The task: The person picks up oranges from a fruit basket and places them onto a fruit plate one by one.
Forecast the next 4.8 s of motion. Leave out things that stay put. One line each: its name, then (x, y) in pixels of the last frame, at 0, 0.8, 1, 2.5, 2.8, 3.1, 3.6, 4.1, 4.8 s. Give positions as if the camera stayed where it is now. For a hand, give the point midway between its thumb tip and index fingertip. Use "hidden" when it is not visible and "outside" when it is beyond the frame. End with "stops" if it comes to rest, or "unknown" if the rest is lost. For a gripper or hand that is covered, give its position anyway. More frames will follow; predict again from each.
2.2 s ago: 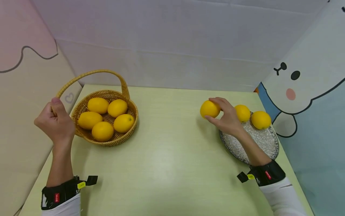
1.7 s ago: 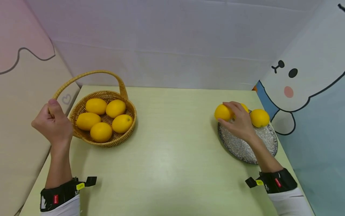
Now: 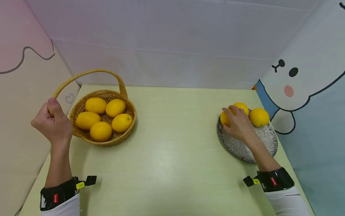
right hand: (223, 117) (221, 115) (220, 113) (149, 115) (133, 118) (120, 121) (111, 125) stops

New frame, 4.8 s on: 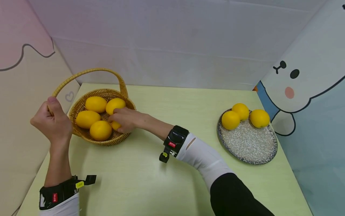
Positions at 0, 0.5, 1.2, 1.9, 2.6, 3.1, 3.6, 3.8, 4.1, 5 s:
yellow citrus fruit: (121, 123) (120, 121) (117, 114) (132, 113) (169, 112) (194, 112) (227, 113) (243, 115) (257, 120) (271, 132)
right hand: (113, 126) (112, 123) (111, 116) (126, 115) (164, 113) (189, 112) (224, 113) (239, 114) (254, 118) (268, 130)

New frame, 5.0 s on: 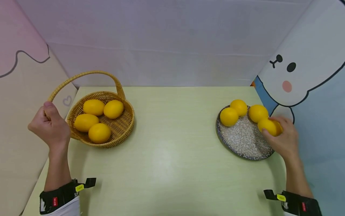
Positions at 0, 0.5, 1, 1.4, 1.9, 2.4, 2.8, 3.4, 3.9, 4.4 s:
right hand: (266, 125) (266, 125) (265, 125) (266, 125) (267, 124) (266, 121) (264, 119) (238, 112) (200, 109) (166, 113)

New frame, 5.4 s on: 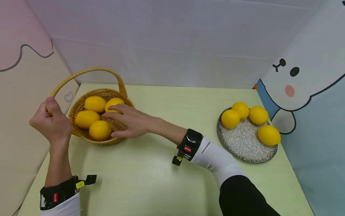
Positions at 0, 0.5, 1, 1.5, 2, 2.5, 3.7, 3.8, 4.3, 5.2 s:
yellow citrus fruit: (100, 130) (100, 130) (99, 130) (99, 130) (100, 128) (103, 119) (116, 113) (122, 113) (138, 111) (176, 111)
right hand: (108, 126) (92, 126) (91, 131) (92, 131) (94, 129) (97, 118) (114, 115) (118, 114) (136, 112) (176, 113)

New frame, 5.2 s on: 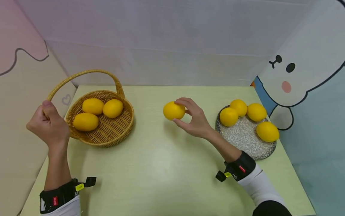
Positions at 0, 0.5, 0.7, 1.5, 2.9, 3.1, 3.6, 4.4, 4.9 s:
yellow citrus fruit: (174, 111) (205, 109) (222, 109) (251, 118) (249, 122) (249, 122) (247, 125) stops
right hand: (174, 112) (206, 110) (223, 110) (250, 118) (242, 124) (241, 123) (240, 121) (227, 113) (198, 110)

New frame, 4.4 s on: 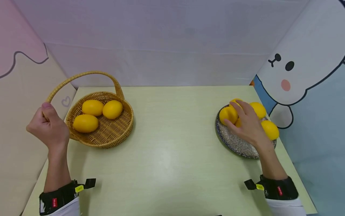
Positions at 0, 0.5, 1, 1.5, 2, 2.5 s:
right hand: (227, 112) (198, 110) (167, 111) (140, 121) (115, 126) (101, 121)

